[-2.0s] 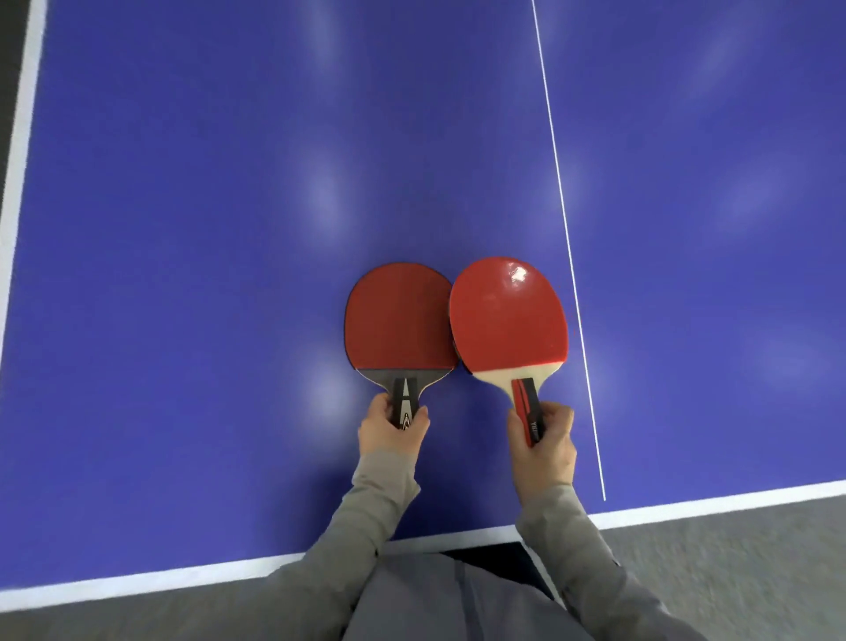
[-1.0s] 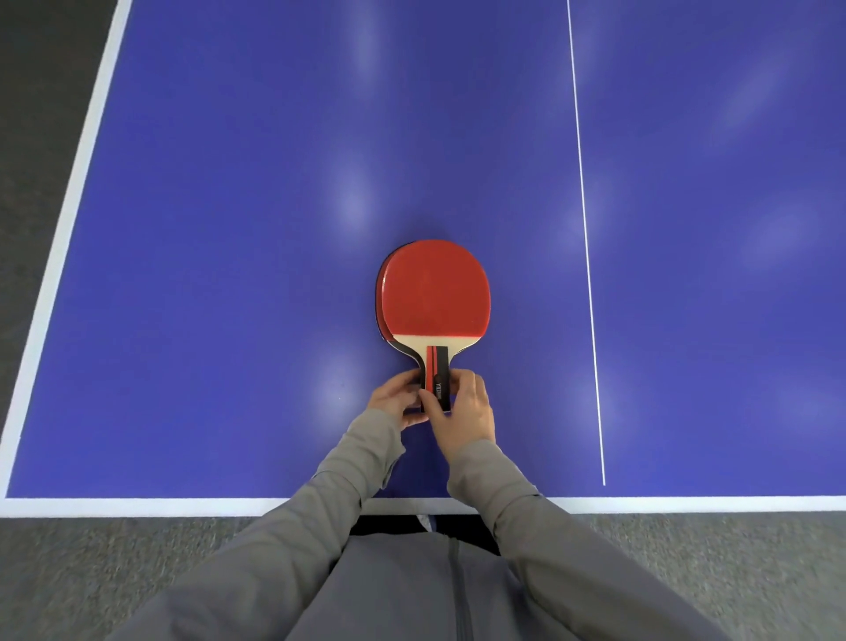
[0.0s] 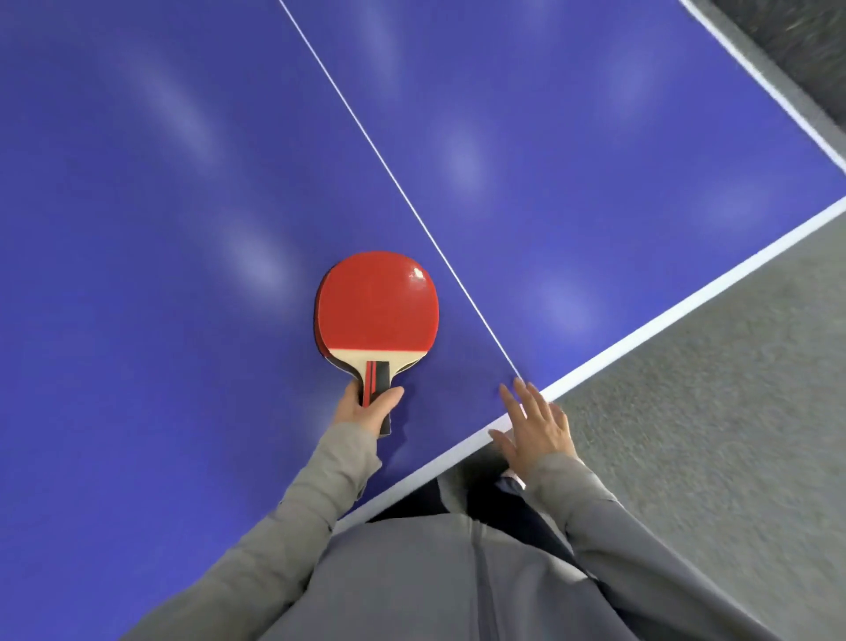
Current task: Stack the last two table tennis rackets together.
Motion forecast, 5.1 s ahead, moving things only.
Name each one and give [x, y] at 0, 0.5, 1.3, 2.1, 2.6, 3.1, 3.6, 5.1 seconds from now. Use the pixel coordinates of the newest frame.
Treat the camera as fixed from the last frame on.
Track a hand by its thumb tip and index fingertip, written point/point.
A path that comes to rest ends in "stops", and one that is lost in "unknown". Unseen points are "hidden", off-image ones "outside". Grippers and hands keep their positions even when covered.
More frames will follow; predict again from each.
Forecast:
red table tennis racket with black handle: [319, 320] [634, 335] outside hidden hidden hidden hidden hidden
red table tennis racket with pale neck and red-black handle: [378, 317] [703, 359] outside outside outside outside outside outside
left hand: [401, 389]/[387, 386] [672, 437]/[671, 439] outside outside outside outside outside outside
right hand: [492, 424]/[504, 381] [713, 512]/[731, 480] outside outside outside outside outside outside

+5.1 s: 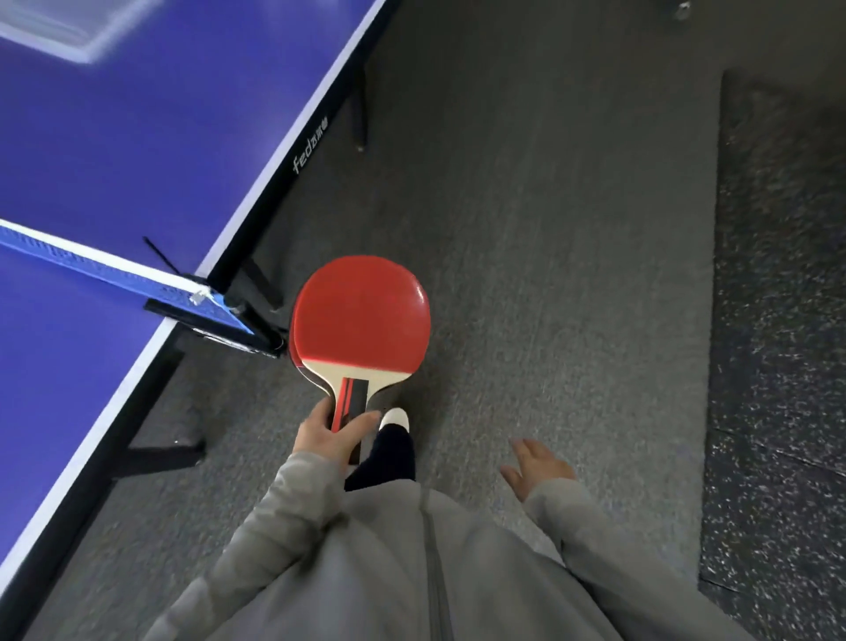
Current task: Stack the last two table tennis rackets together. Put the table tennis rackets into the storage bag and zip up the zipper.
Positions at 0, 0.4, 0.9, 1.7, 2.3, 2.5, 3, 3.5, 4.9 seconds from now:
red table tennis racket with pale neck and red-black handle: [360, 330] [341, 181] [251, 142] [68, 178] [72, 195] [79, 202] stops
left hand: [377, 417]/[354, 426] [376, 246]/[351, 256] [316, 157]/[311, 181] [134, 180]/[139, 188] [140, 200]/[139, 212] [143, 199]/[131, 220] [153, 196]/[139, 226] [157, 109]/[106, 177] outside
right hand: [502, 463]/[512, 434] [484, 313]/[490, 298] [436, 178]/[429, 168] [258, 121]/[241, 104] [227, 132]/[202, 108] [229, 135]/[199, 106] [228, 131]/[201, 107] [258, 104]/[238, 79] outside

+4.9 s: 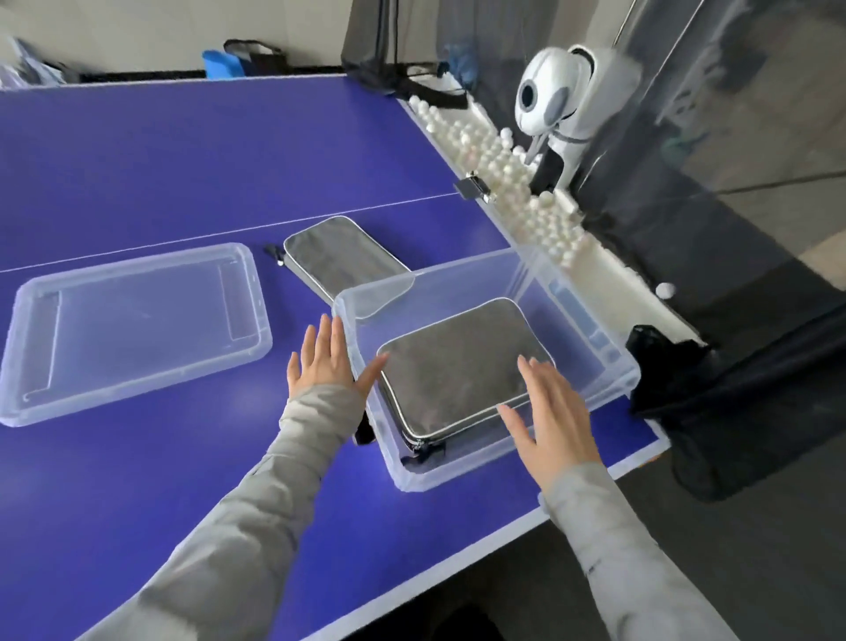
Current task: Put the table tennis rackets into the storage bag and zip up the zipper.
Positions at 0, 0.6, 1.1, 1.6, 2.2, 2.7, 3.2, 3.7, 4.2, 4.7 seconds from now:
gray zippered racket bag with white piping: [344, 262] [344, 262] [345, 266] [342, 179] outside outside outside outside outside outside
left hand: [381, 353]/[329, 314] [355, 283]/[342, 315] [352, 285]/[336, 311] [318, 276]/[324, 291] outside outside outside outside outside outside
right hand: [503, 406]/[523, 363] [408, 239]/[420, 233] [377, 257]/[394, 249] [379, 166]/[395, 164] [111, 398]/[116, 364] outside outside outside outside outside

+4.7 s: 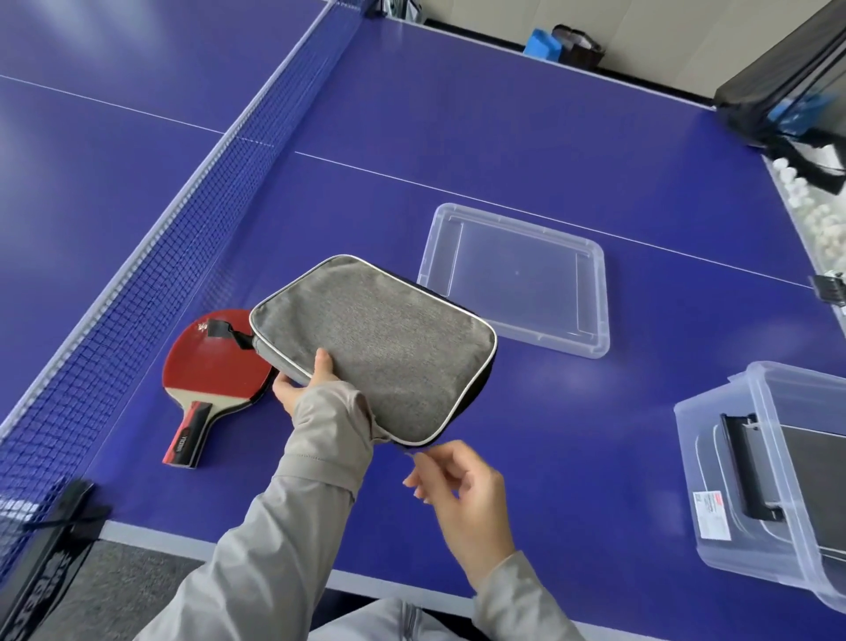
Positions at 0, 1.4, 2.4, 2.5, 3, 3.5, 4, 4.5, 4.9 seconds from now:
red table tennis racket with pale neck and red-black handle: [214, 370] [214, 370] [214, 370] [214, 370] [214, 367] [217, 364] [311, 376] [471, 426] [485, 439]
gray zippered racket bag with white piping: [375, 346] [441, 435] [422, 457] stops
left hand: [322, 348]/[298, 361] [346, 446]/[349, 386] [310, 467]/[290, 425] [293, 460]/[268, 423] [222, 441]/[178, 436] [214, 437]/[190, 444] [311, 453]/[289, 464] [481, 506]/[452, 499] [490, 516]/[466, 510]
right hand: [418, 460]/[416, 471] [516, 470]/[526, 431] [516, 502]/[533, 461] [516, 506]/[534, 464] [521, 520]/[544, 473] [517, 523]/[545, 476] stops

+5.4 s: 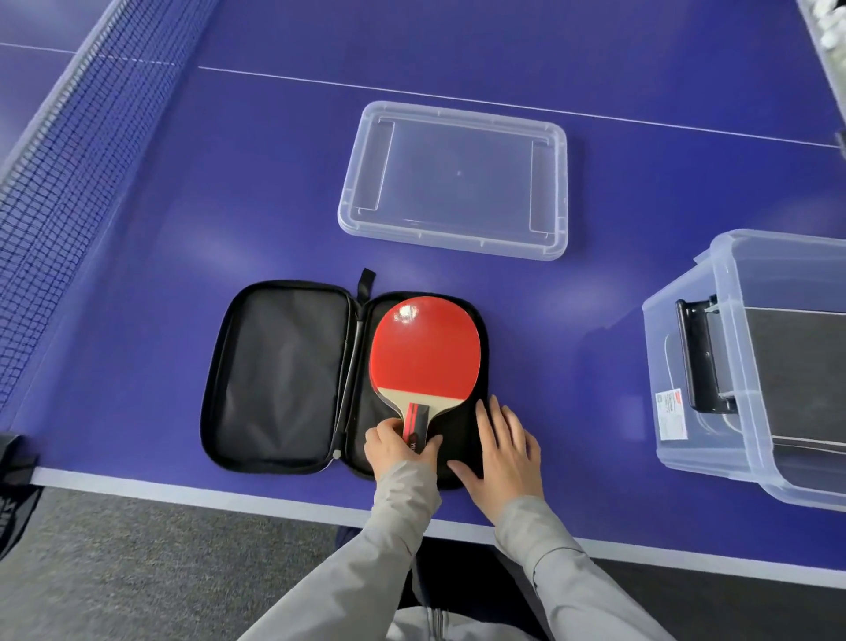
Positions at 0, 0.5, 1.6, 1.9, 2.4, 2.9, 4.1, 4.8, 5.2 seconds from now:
gray zippered racket bag with white piping: [348, 383] [348, 383] [414, 378] [422, 390] [431, 391] [431, 366] [355, 341] [307, 373] [281, 371]
left hand: [438, 436]/[405, 425] [229, 430]/[198, 433] [365, 412]/[349, 372] [372, 359]/[347, 345] [411, 360]/[388, 357] [402, 340]/[368, 329] [315, 324]/[286, 318] [296, 378]/[294, 286] [306, 360]/[299, 279]
right hand: [451, 456]/[483, 401] [453, 456]/[485, 399] [469, 374]/[481, 363] [474, 391]/[497, 375] [496, 384]/[495, 359] [516, 385]/[530, 368] [490, 368]/[490, 374] [445, 280]/[440, 275] [337, 262]/[332, 246]

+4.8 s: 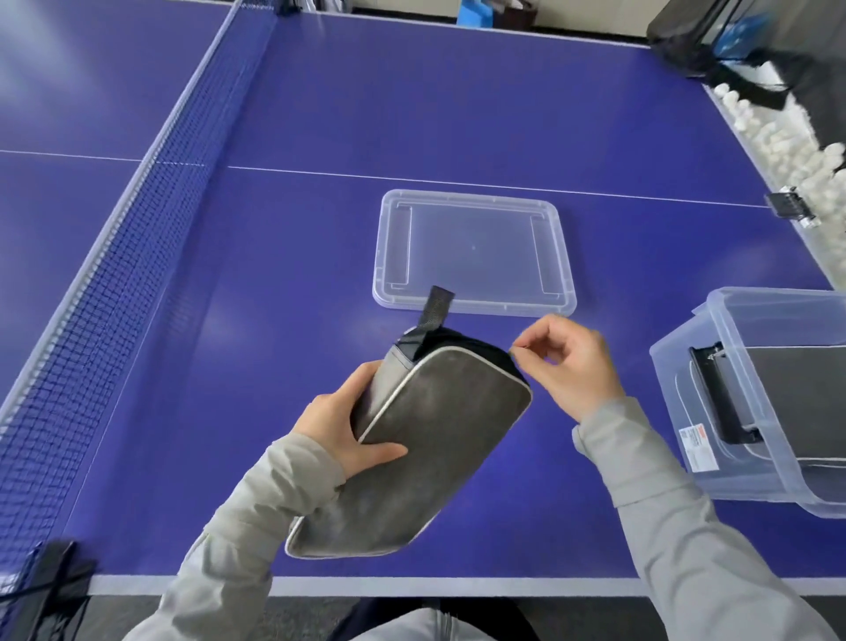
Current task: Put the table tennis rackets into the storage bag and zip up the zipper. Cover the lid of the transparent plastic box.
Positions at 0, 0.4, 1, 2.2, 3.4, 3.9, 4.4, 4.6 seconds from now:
gray zippered racket bag with white piping: [416, 447] [390, 447] [417, 407] outside outside outside outside outside
left hand: [408, 453]/[397, 370] [401, 434]/[388, 361] [386, 414]/[367, 407] [799, 591]/[770, 522] [806, 418]/[728, 368] [817, 419]/[741, 379] [834, 406]/[772, 363] [609, 364]/[559, 327]
right hand: [518, 352]/[521, 350] [438, 348]/[438, 336] [483, 441]/[507, 434] outside outside outside outside [751, 327]/[759, 291]

